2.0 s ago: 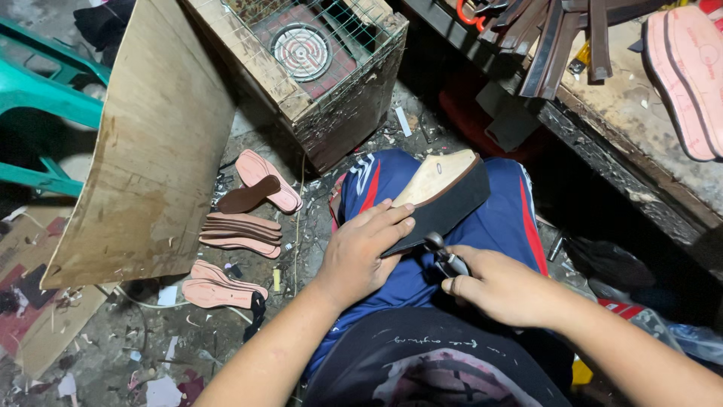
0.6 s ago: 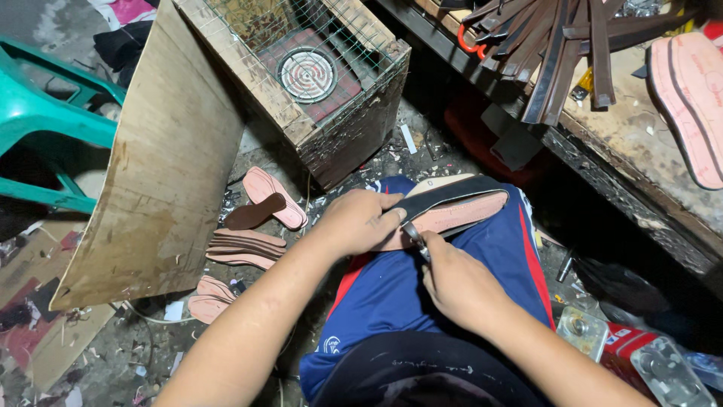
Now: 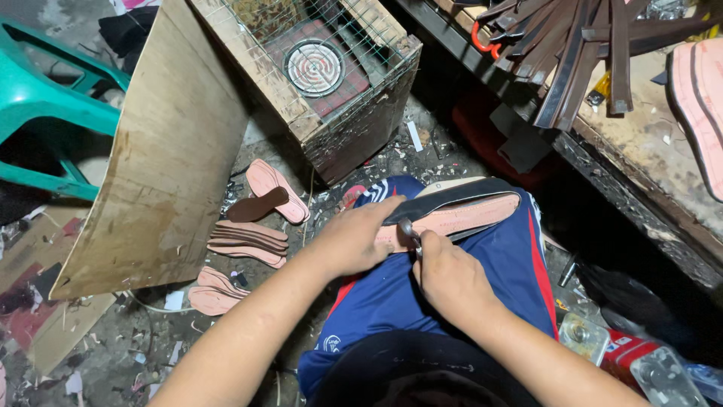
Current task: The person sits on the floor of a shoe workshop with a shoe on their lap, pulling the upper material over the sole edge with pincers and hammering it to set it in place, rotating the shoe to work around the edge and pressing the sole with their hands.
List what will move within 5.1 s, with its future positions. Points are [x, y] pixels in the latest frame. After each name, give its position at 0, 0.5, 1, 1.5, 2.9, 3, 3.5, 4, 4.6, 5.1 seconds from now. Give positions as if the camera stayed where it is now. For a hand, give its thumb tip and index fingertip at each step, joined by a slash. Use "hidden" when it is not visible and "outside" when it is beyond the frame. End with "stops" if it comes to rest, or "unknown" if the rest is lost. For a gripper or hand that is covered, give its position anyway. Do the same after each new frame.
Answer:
black shoe on a wooden last: [447, 211] [423, 211] [487, 231] [487, 254] [489, 222] [490, 222] [483, 237] [482, 249] [491, 218] [477, 230]
metal pincers: [413, 241] [519, 246] [550, 276] [554, 299] [526, 250] [527, 251] [572, 263] [581, 283] [561, 228] [556, 253]
left hand: [388, 248]/[400, 197] [430, 177]/[413, 130] [521, 252]/[536, 203] [525, 287]/[555, 235] [513, 218]/[521, 189] [515, 218]/[524, 189] [524, 255]/[539, 212] [524, 275]/[543, 230] [512, 223]/[530, 185] [517, 245]/[539, 202]
right hand: [418, 260]/[426, 240] [489, 254]/[481, 242] [540, 295]/[555, 260] [547, 321]/[561, 287] [528, 271]/[543, 264] [529, 272]/[540, 257] [562, 283]/[570, 265] [576, 300]/[597, 294] [544, 243]/[545, 255] [550, 269]/[563, 240]

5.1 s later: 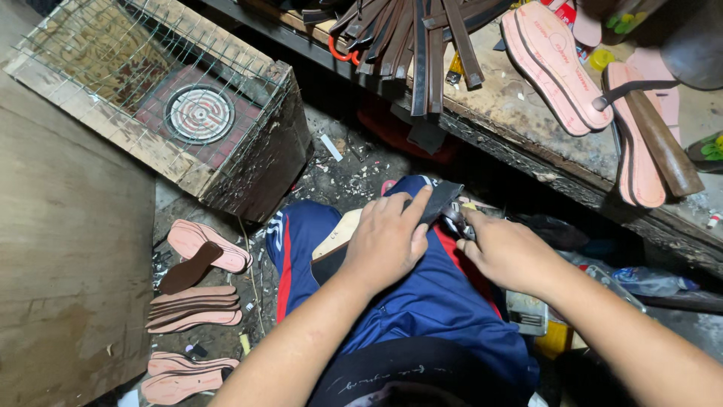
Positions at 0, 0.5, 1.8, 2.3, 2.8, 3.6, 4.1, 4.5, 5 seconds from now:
metal pincers: [462, 226] [456, 218] [444, 222] [438, 237] [446, 236] [446, 222] [438, 225] [436, 238] [443, 231]
left hand: [423, 233]/[427, 188] [418, 217]/[421, 175] [418, 221]/[420, 179] [420, 214]/[418, 186] [423, 240]/[423, 192] [421, 229]/[431, 192] [417, 231]/[426, 192] [418, 222]/[420, 190] [422, 230]/[422, 188]
right hand: [461, 243]/[465, 212] [438, 223]/[455, 207] [434, 228]/[439, 215] [434, 256]/[446, 233] [452, 258]/[457, 241] [445, 242]/[454, 223] [437, 234]/[445, 223] [443, 263]/[453, 244] [441, 248]/[453, 235]

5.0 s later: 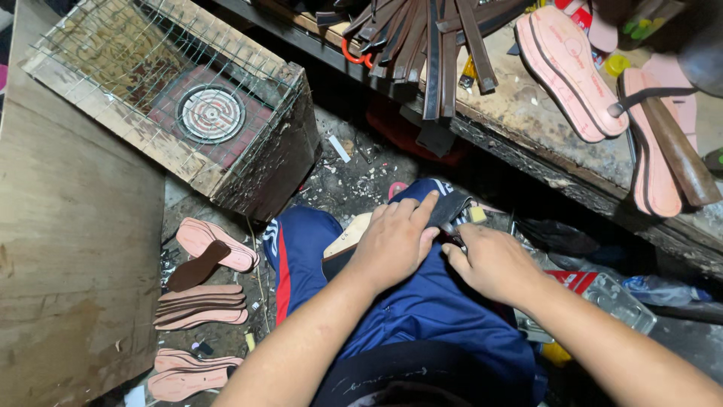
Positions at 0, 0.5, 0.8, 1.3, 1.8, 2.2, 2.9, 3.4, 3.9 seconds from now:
metal pincers: [454, 236] [451, 243] [460, 231] [455, 222] [453, 235] [466, 234] [456, 233] stops
left hand: [434, 235]/[434, 192] [438, 231]/[439, 197] [436, 226]/[430, 196] [433, 219]/[428, 191] [442, 218]/[437, 194] [447, 241]/[441, 201] [445, 217]/[439, 197] [447, 219]/[438, 207] [447, 220]/[442, 200]
right hand: [452, 253]/[464, 240] [453, 273]/[468, 251] [462, 251]/[462, 228] [447, 230]/[451, 219] [454, 258]/[463, 239] [470, 263]/[480, 251] [457, 255]/[469, 239] [460, 241]/[470, 234] [455, 242]/[464, 231]

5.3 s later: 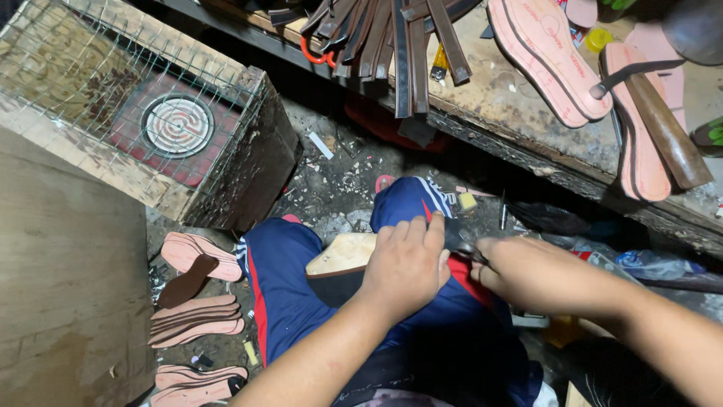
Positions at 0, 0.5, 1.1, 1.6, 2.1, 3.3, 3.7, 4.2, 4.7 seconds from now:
metal pincers: [472, 253] [460, 235] [453, 244] [453, 236] [457, 239] [457, 233] [453, 242] [457, 236] [447, 239]
left hand: [446, 259]/[438, 212] [436, 245]/[428, 203] [429, 241]/[430, 203] [436, 238]/[429, 202] [435, 240]/[440, 202] [434, 239]/[422, 221] [433, 243]/[434, 213] [436, 239]/[424, 224] [430, 234]/[435, 212]
right hand: [474, 276]/[486, 267] [483, 254]/[485, 245] [472, 257]/[468, 227] [476, 253]/[479, 239] [470, 260]/[473, 246] [484, 251]/[483, 236] [480, 279]/[474, 260] [482, 254]/[479, 234] [471, 269]/[469, 249]

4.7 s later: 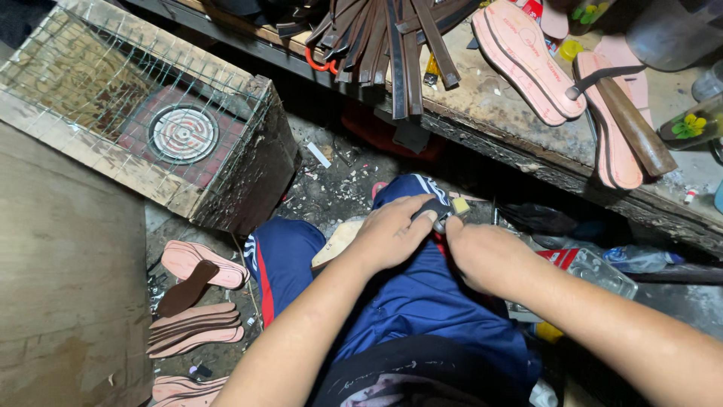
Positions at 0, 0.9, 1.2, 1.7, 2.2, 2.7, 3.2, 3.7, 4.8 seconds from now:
metal pincers: [444, 226] [443, 224] [459, 230] [454, 235] [457, 229] [459, 239] [454, 225] [455, 217] [454, 228]
left hand: [429, 219]/[432, 200] [433, 214]/[434, 200] [440, 223]/[433, 207] [442, 227]/[439, 207] [440, 220]/[436, 205] [447, 234]/[444, 214] [435, 217]/[433, 201] [435, 214]/[435, 198] [434, 221]/[438, 203]
right hand: [467, 253]/[464, 235] [469, 253]/[465, 237] [485, 245]/[479, 227] [478, 258]/[477, 249] [461, 248]/[460, 229] [480, 259]/[477, 250] [453, 247]/[454, 231] [471, 235]/[474, 221] [454, 250]/[464, 235]

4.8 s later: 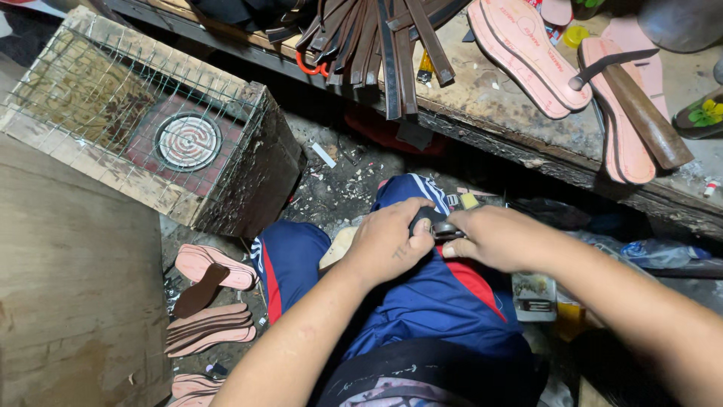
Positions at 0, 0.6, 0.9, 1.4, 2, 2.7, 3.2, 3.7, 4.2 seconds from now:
black shoe on a wooden last: [384, 241] [384, 242] [377, 233] [384, 236] [382, 234] [383, 241] [390, 243] [391, 232] [395, 229]
metal pincers: [450, 232] [436, 262] [429, 277] [453, 233] [449, 227] [452, 239] [458, 250] [436, 263] [457, 315]
right hand: [449, 254]/[460, 238] [435, 299]/[442, 284] [437, 294]/[433, 277] [452, 257]/[445, 241] [447, 238]/[464, 225] [446, 261]/[443, 245] [445, 283]/[470, 285] [402, 270]/[407, 272] [495, 246]/[505, 219]

